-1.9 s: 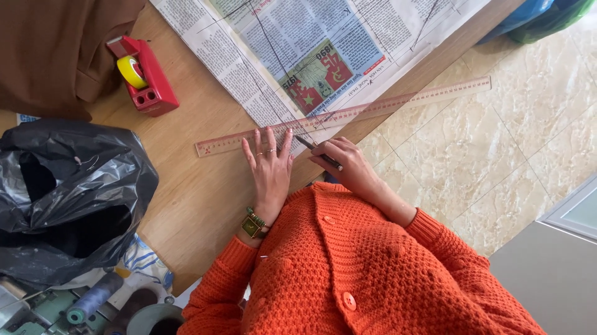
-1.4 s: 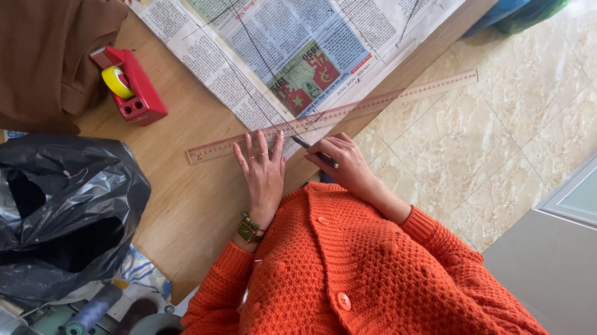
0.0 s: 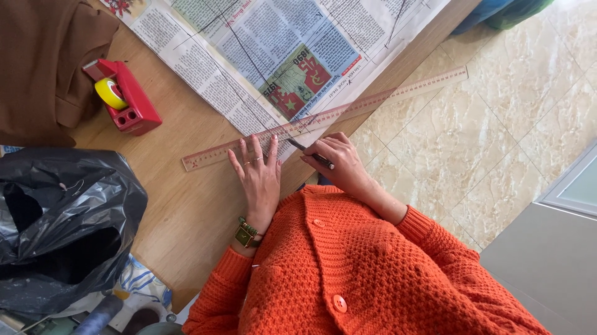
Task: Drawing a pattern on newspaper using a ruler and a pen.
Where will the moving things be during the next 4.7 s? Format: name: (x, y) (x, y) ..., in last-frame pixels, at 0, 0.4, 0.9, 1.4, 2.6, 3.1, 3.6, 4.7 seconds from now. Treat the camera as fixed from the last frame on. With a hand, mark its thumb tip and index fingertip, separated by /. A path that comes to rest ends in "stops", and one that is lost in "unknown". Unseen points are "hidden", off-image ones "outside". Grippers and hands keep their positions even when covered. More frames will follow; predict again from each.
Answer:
clear ruler with red markings: (325, 118) (326, 118) (326, 118) (326, 119) (326, 118) (326, 123) (321, 128) (307, 90)
black pen: (311, 154) (311, 154) (319, 150) (359, 121) (408, 113) (409, 113) (416, 115) (390, 126)
left hand: (279, 161)/(276, 136) (279, 160)/(276, 136) (279, 160)/(276, 135) (280, 161)/(276, 137) (281, 160)/(276, 139) (279, 163)/(273, 146) (273, 165)/(265, 151) (272, 166)/(267, 153)
right hand: (302, 158)/(308, 156) (302, 158)/(308, 156) (309, 158)/(311, 153) (347, 140)/(348, 116) (381, 119)/(382, 94) (380, 119)/(378, 106) (384, 121)/(385, 118) (352, 127)/(366, 114)

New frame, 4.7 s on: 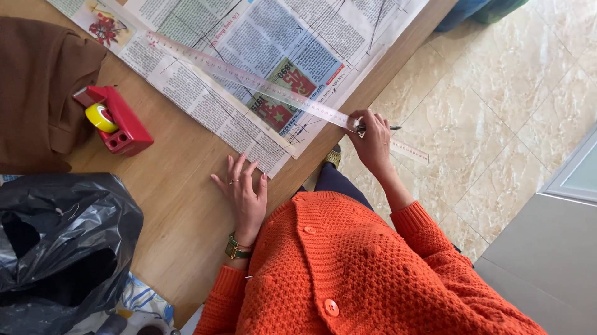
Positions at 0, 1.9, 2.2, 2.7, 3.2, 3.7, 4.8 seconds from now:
clear ruler with red markings: (294, 99) (293, 96) (289, 93) (289, 94) (316, 65) (319, 64) (319, 55)
black pen: (378, 128) (374, 128) (374, 127) (373, 129) (369, 124) (365, 125) (364, 125)
left hand: (265, 175)/(258, 163) (221, 168)/(217, 157) unknown
right hand: (341, 131)/(353, 118) (343, 130)/(353, 118) (342, 128)/(352, 117) (343, 129)/(351, 120) (348, 122)/(362, 110) stops

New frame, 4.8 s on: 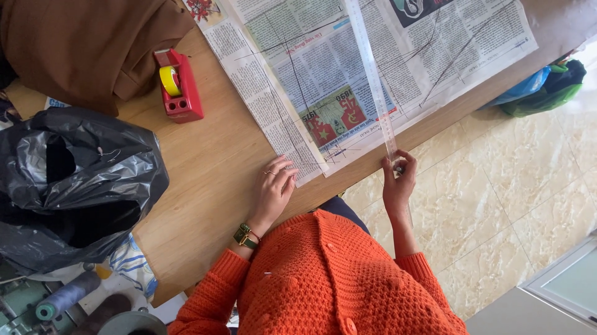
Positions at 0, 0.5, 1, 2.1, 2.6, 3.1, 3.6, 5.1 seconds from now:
clear ruler with red markings: (378, 93) (377, 93) (377, 91) (378, 94) (378, 93) (375, 97) (413, 77) outside
black pen: (398, 168) (399, 169) (399, 168) (398, 169) (398, 168) (400, 167) (451, 148) outside
left hand: (293, 178)/(297, 173) (301, 179)/(297, 170) (310, 185)/(304, 170) (310, 185)/(303, 170) (308, 183)/(302, 170) (305, 181)/(300, 169) (306, 174)/(302, 159) (426, 96)/(420, 81)
right hand: (386, 159)/(399, 153) (386, 159)/(400, 152) (385, 159)/(399, 153) (385, 158)/(399, 152) (385, 158)/(399, 152) (384, 159)/(397, 152) (424, 138)/(441, 131) outside

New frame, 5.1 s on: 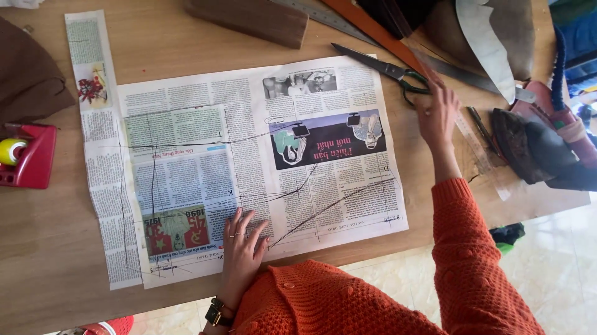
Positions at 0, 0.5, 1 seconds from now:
large dark tailor's scissors: (384, 68) (385, 63) (417, 135)
left hand: (267, 238)/(266, 221) (265, 237)/(264, 222) (281, 254)/(277, 232)
right hand: (417, 97)/(428, 81) (389, 74)/(403, 67) (414, 133)/(422, 137)

